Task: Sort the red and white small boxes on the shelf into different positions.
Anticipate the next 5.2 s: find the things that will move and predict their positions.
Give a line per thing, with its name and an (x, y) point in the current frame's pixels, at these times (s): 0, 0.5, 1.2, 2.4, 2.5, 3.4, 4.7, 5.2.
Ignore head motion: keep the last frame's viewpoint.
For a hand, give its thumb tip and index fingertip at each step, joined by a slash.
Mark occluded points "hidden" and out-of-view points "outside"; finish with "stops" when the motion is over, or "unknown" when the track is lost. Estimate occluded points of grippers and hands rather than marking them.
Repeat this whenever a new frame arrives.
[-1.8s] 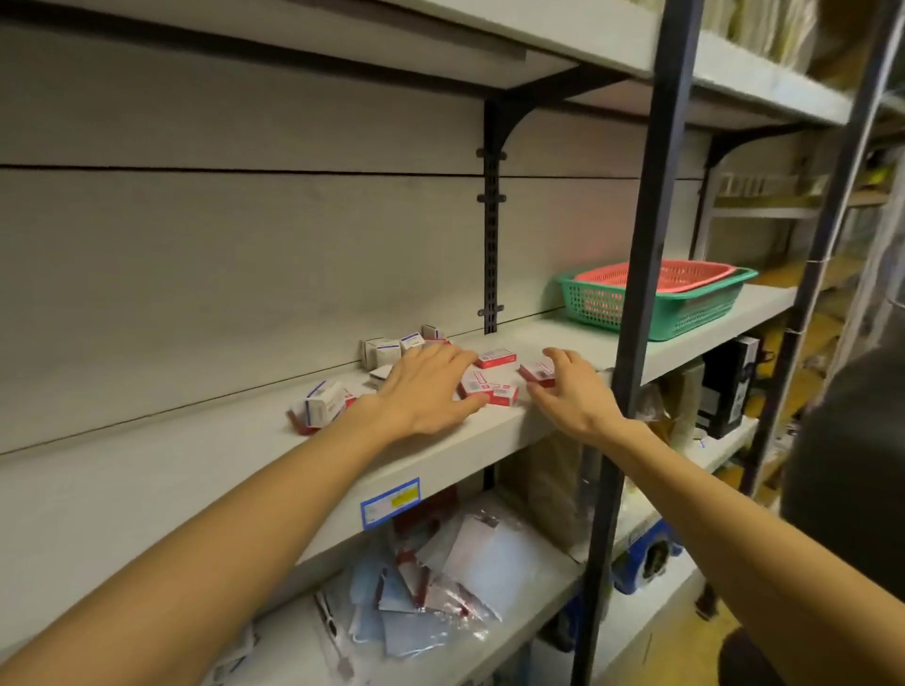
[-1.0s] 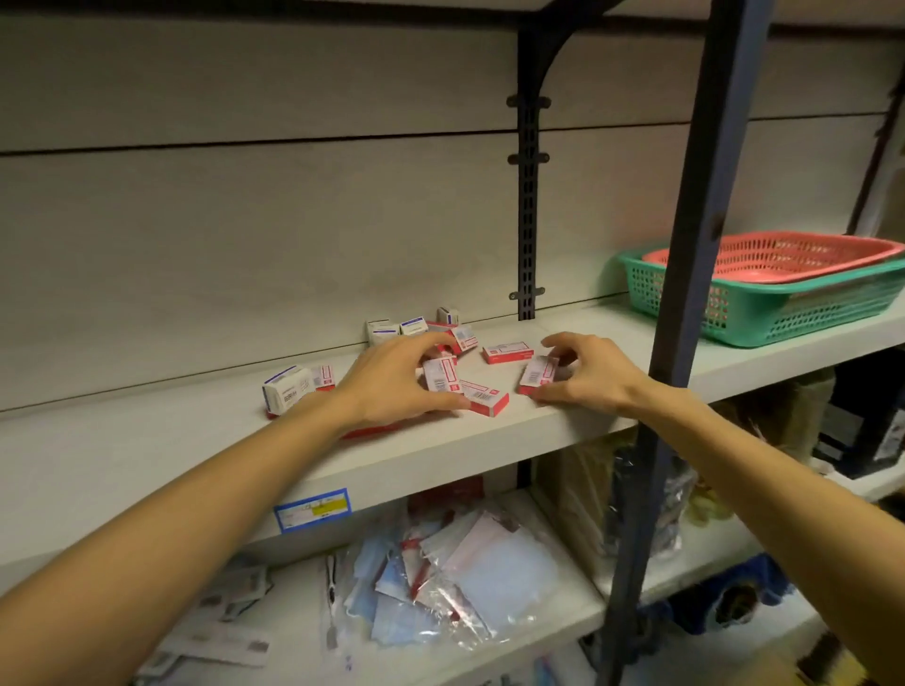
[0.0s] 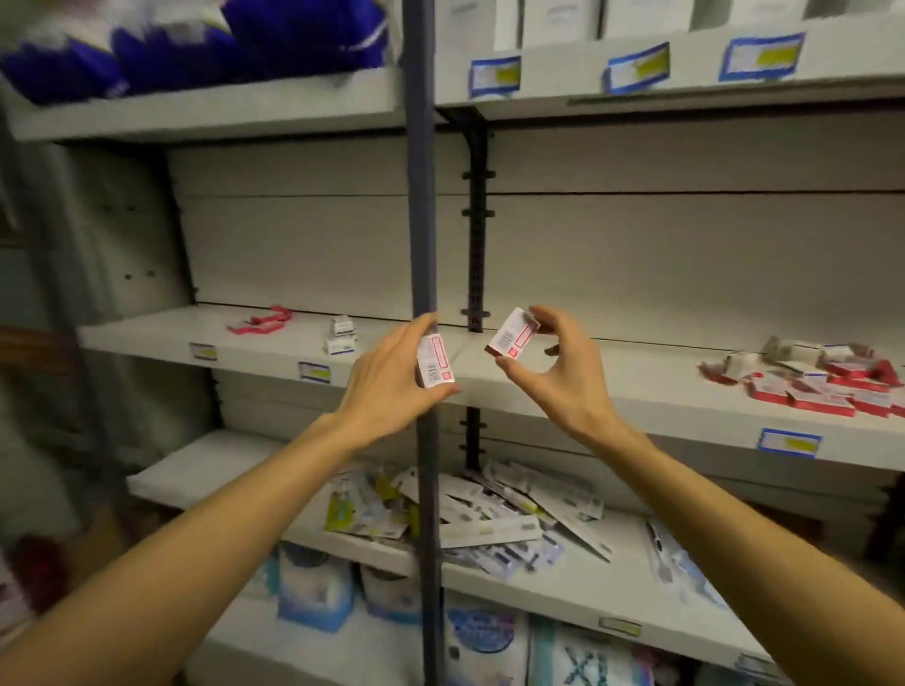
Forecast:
small red box: (434, 361) (252, 350) (209, 322) hidden hidden hidden hidden hidden
small red box: (513, 334) (312, 332) (250, 321) hidden hidden hidden hidden hidden
left hand: (462, 386)/(434, 311) (268, 372)/(249, 319) (221, 331)/(209, 300) (260, 314)/(264, 291) (276, 316)/(280, 292) (539, 379)/(553, 344) (883, 411)/(883, 379) (891, 406)/(872, 370)
right hand: (499, 358)/(529, 308) (303, 353)/(324, 311) (234, 327)/(261, 305) (287, 317)/(303, 299) (296, 315)/(309, 297) (617, 388)/(659, 352) outside outside/(897, 386)

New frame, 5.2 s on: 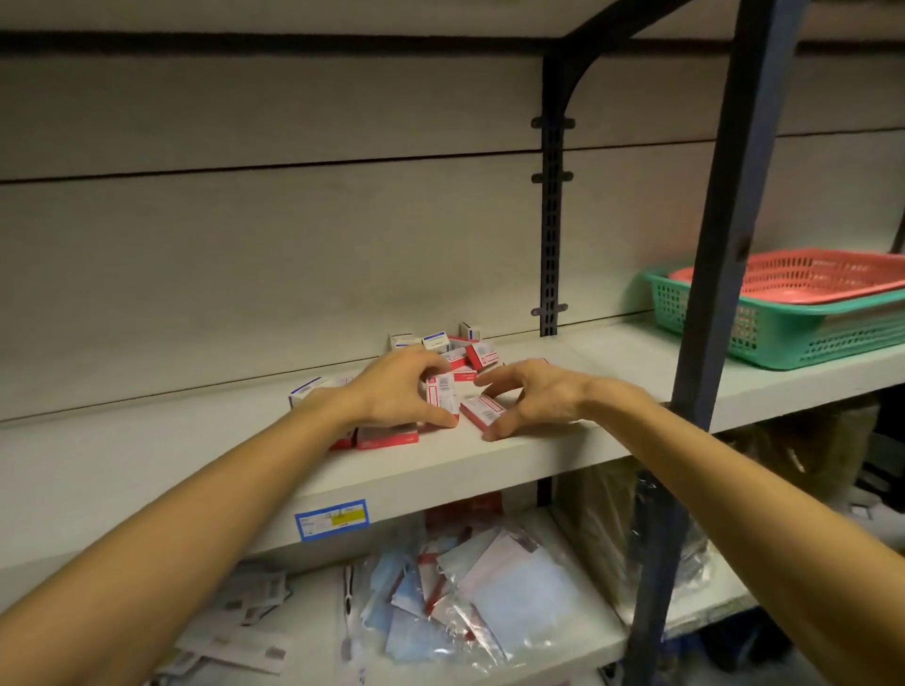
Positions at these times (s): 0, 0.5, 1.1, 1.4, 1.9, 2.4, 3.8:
small red box: (441, 393) (365, 386) outside outside outside outside hidden
small red box: (484, 412) (446, 369) outside hidden hidden hidden hidden
left hand: (460, 415)/(451, 368) (389, 415)/(379, 349) outside outside outside outside outside
right hand: (483, 431)/(473, 382) (439, 393)/(462, 331) outside outside outside outside outside

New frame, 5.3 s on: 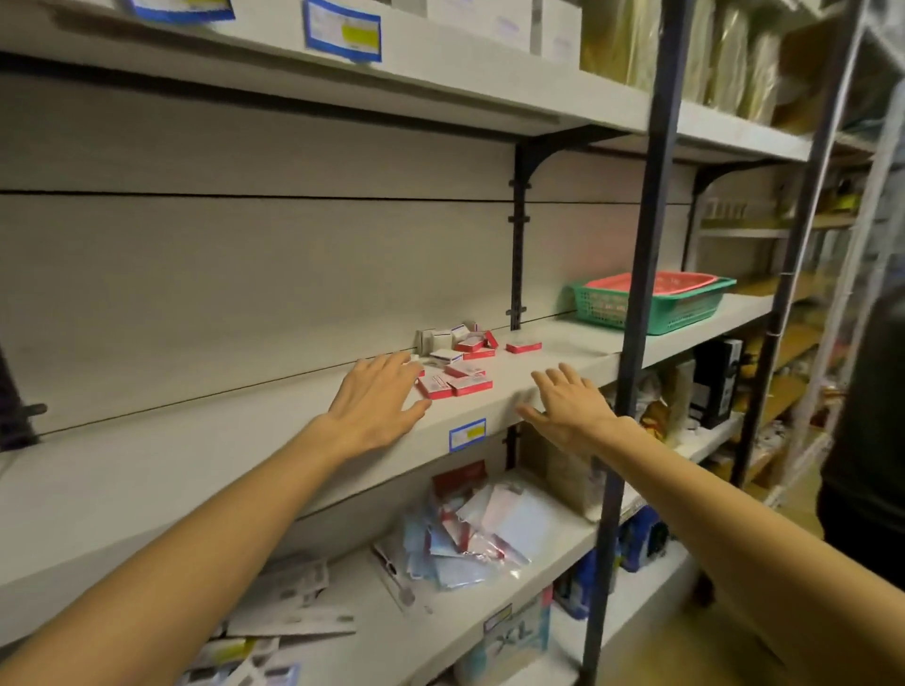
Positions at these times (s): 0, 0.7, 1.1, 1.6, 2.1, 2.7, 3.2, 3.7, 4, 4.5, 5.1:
small red box: (489, 339) (489, 339) (495, 338) (494, 341) (477, 316) (372, 358) outside hidden hidden hidden outside
small red box: (523, 345) (523, 345) (521, 345) (517, 344) (518, 315) (415, 319) (65, 480) outside outside outside outside
left hand: (431, 397)/(420, 364) (500, 345)/(497, 320) (503, 347)/(501, 318) (507, 350)/(498, 319) (492, 331)/(473, 297) (404, 376)/(356, 327) outside unknown
right hand: (516, 402)/(535, 372) (528, 348)/(542, 325) (517, 349)/(521, 327) (517, 346)/(515, 334) (517, 320)/(514, 312) (415, 325)/(410, 314) (53, 503)/(65, 456) unknown

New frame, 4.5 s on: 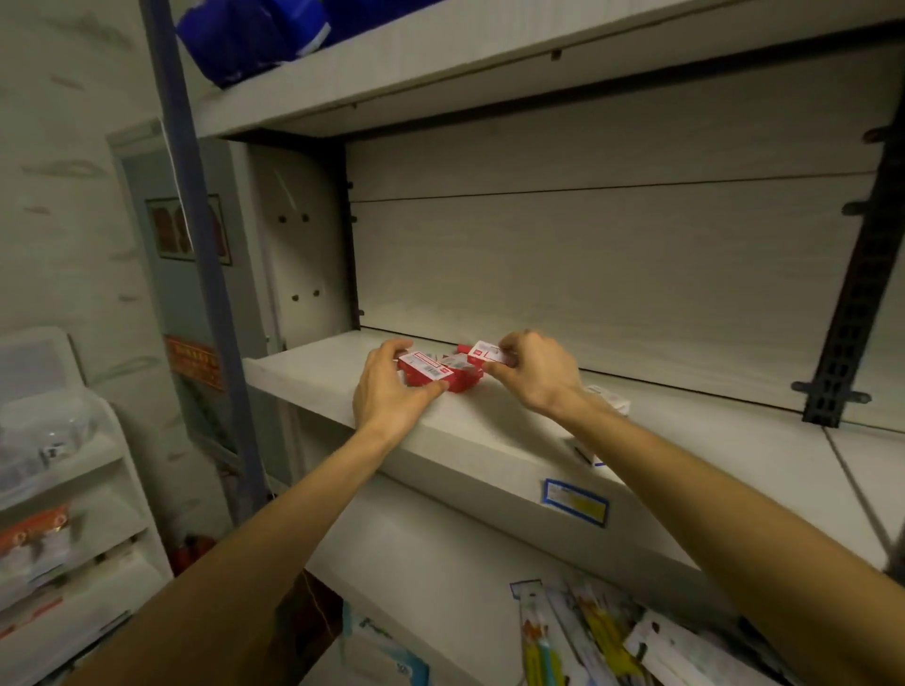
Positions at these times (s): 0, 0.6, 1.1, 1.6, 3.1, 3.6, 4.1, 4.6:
small red box: (488, 354) (462, 344) (477, 351) stops
left hand: (446, 382)/(410, 342) (446, 349)/(430, 337) (419, 346)/(413, 328) (432, 385)/(420, 327) unknown
right hand: (481, 362)/(500, 363) (457, 340)/(476, 354) (473, 340)/(490, 331) (465, 391)/(494, 351) unknown

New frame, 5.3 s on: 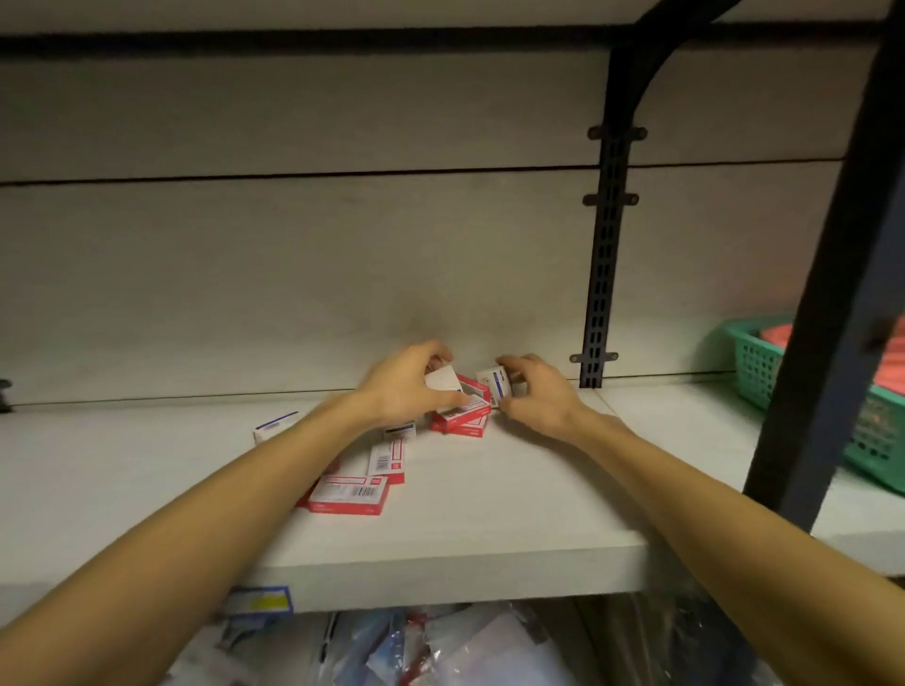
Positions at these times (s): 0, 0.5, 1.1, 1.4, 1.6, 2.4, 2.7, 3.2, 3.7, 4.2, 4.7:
small white box with blue stripe: (443, 380) (405, 372) outside outside outside outside outside hidden hidden hidden hidden
small white box with blue stripe: (495, 383) (493, 367) (95, 413) outside outside outside outside outside outside stops
left hand: (471, 399)/(449, 360) (435, 396)/(415, 345) outside outside outside outside outside outside outside outside outside
right hand: (497, 403)/(498, 363) (496, 376)/(496, 344) (51, 429)/(67, 390) outside outside outside outside outside outside outside outside

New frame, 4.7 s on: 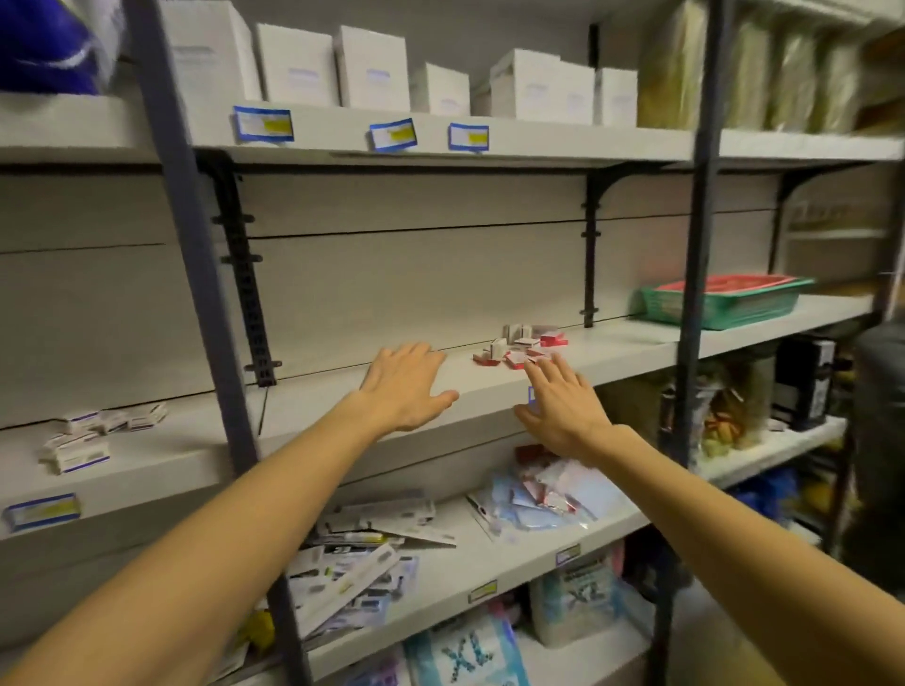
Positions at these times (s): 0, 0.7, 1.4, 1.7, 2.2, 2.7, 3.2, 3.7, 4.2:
small red box: (550, 335) (550, 335) (550, 335) (549, 337) (534, 323) (429, 348) (176, 444) outside outside
small red box: (546, 331) (546, 331) (546, 331) (542, 331) (545, 315) (466, 329) (261, 423) (47, 471) outside
left hand: (456, 389)/(440, 357) (549, 340)/(535, 327) (568, 330)/(550, 326) (560, 333)/(548, 335) (542, 325)/(531, 318) (439, 354)/(425, 339) (195, 451)/(159, 427) outside outside
right hand: (512, 404)/(524, 357) (596, 350)/(603, 326) (558, 323)/(558, 316) (546, 328)/(549, 333) (552, 311)/(549, 314) (480, 327)/(475, 331) (282, 411)/(274, 418) (54, 458)/(53, 467) outside

